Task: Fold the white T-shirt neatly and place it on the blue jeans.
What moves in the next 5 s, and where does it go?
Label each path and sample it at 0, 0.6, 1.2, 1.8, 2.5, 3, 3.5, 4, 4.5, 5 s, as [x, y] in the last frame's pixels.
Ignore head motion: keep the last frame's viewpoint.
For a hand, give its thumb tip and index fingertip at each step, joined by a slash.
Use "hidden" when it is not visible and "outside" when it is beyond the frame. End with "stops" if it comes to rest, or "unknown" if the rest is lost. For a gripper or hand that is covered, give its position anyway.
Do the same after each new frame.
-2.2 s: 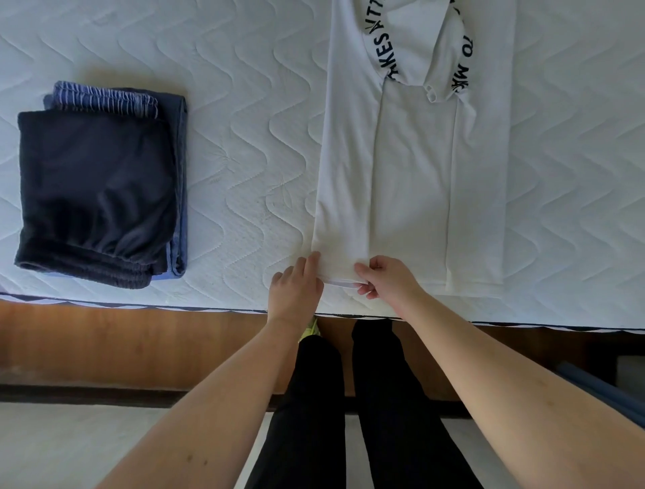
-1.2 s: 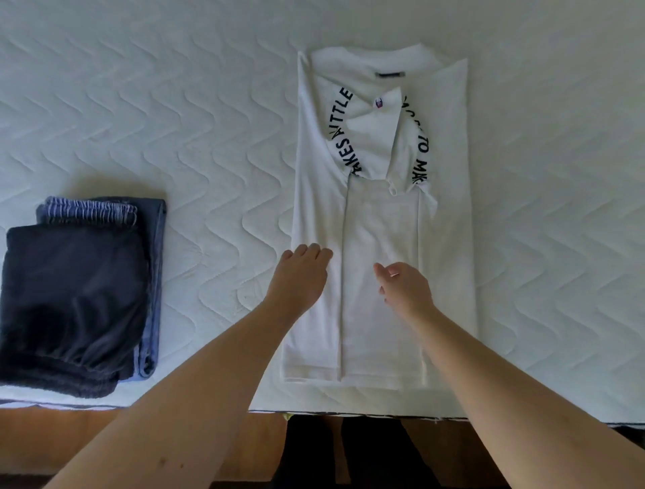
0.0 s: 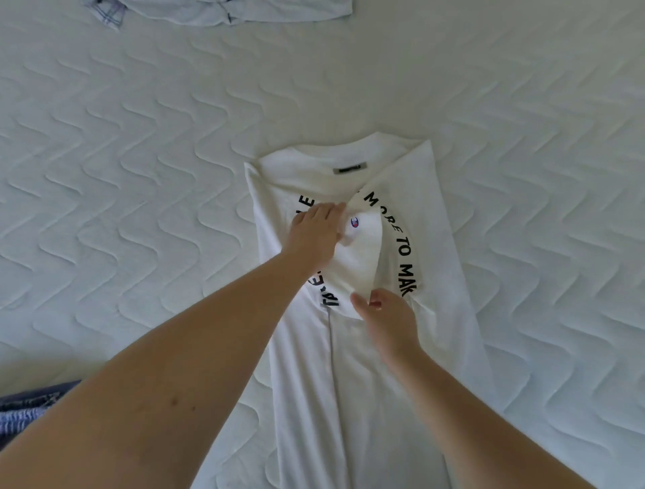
white T-shirt with black lettering: [371, 333] [370, 329] [375, 329] [367, 329] [367, 329] [371, 328] [369, 308] [367, 295] [367, 293] [366, 299]
left hand: [336, 231]/[340, 197] [361, 205]/[347, 203] [413, 162]/[409, 166] [370, 209]/[355, 203] [333, 231]/[322, 208] [371, 256]/[373, 225] [416, 166]/[402, 154] [434, 151]/[414, 150] [424, 159]/[415, 136] [266, 163]/[265, 151]
right hand: [355, 296]/[367, 313] [378, 295]/[363, 316] [430, 285]/[418, 275] [382, 298]/[376, 301] [379, 305]/[380, 340] [402, 289]/[415, 257] [410, 268]/[415, 243] [432, 267]/[438, 244] [432, 272]/[438, 245] [439, 242]/[435, 235]

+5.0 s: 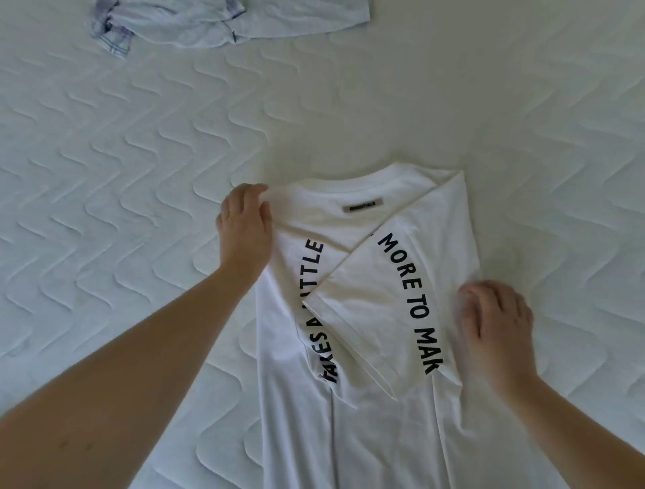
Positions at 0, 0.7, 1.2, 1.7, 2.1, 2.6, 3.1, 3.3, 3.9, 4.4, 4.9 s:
white T-shirt with black lettering: [378, 363] [381, 358] [380, 360] [381, 356] [380, 371] [380, 371] [379, 367] [382, 369] [384, 377] [385, 377] [386, 388]
left hand: [262, 207]/[263, 191] [259, 209]/[250, 208] [260, 206]/[260, 207] [255, 205]/[254, 199] [320, 289]/[318, 255] [345, 459]/[338, 406] outside outside outside outside outside
right hand: [469, 303]/[465, 290] [457, 190]/[452, 185] [309, 248]/[316, 236] [324, 248]/[332, 235] [356, 308]/[364, 273] [375, 466]/[372, 419] outside outside outside outside outside

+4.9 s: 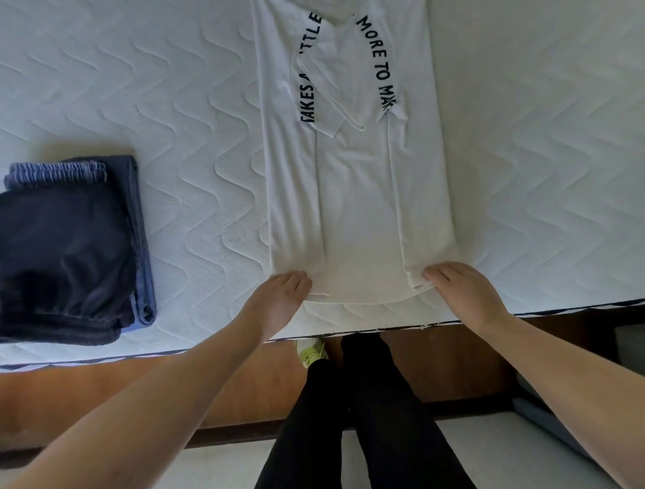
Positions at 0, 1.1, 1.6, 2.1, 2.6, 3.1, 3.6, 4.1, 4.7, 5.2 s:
white T-shirt with black lettering: [355, 139] [348, 160] [344, 154] [346, 163] [347, 170] [346, 169] [346, 147] outside [338, 92] [339, 94]
left hand: [281, 301]/[298, 290] [281, 190]/[305, 181] [275, 65]/[284, 63] [280, 44]/[285, 43] [284, 54]/[285, 49] [301, 65]/[289, 48] [290, 38]/[284, 24] outside [276, 174]/[285, 144] [262, 120]/[253, 127]
right hand: [451, 292]/[433, 275] [465, 195]/[462, 192] [422, 62]/[420, 67] [404, 45]/[407, 47] [400, 47]/[401, 46] [383, 62]/[396, 46] [398, 31]/[402, 22] outside [398, 166]/[391, 139] [424, 116]/[427, 128]

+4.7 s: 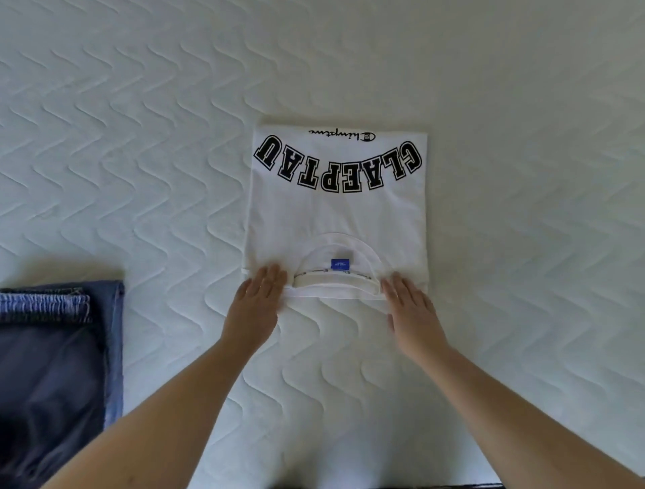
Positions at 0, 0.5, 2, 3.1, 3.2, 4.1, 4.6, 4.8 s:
white T-shirt with black lettering: [338, 212] [338, 211] [307, 323] hidden hidden outside outside outside
left hand: [266, 309]/[279, 279] [258, 253]/[249, 253] [79, 336]/[96, 327] unknown
right hand: [392, 311]/[386, 280] [421, 261]/[424, 267] [509, 242]/[485, 248] unknown

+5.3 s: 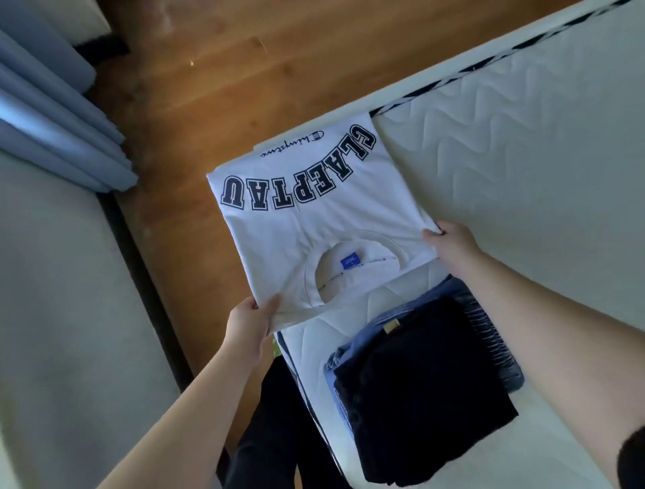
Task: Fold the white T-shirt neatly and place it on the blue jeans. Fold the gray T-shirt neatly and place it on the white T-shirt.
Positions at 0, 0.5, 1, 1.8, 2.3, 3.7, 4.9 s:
white T-shirt with black lettering: [321, 222] [334, 230] [339, 222] stops
left hand: [279, 297]/[277, 300] [308, 320]/[306, 329] [327, 284]/[320, 253] [302, 302]/[295, 245] outside/[101, 438] outside outside
right hand: [423, 231]/[422, 232] [441, 240]/[452, 232] [359, 255]/[367, 228] [414, 298]/[423, 250] outside/[442, 416] outside outside

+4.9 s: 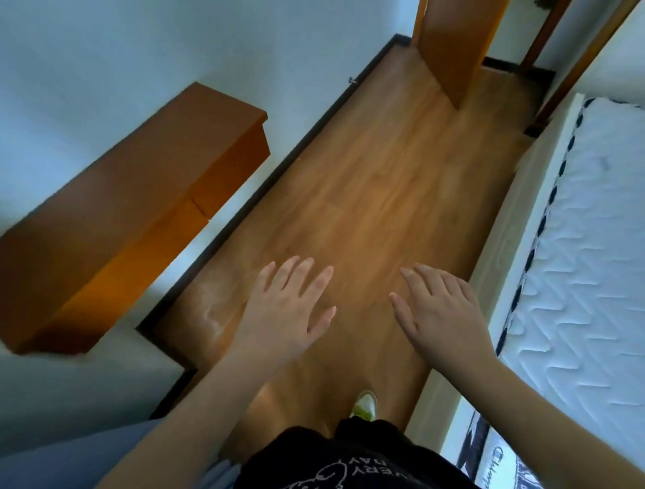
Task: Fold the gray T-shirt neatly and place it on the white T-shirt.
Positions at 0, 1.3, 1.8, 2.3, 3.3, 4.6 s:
left hand: [332, 306]/[323, 271] [487, 38]/[489, 29] outside outside outside outside
right hand: [395, 293]/[408, 280] [516, 67]/[530, 75] outside/[559, 5] outside outside outside

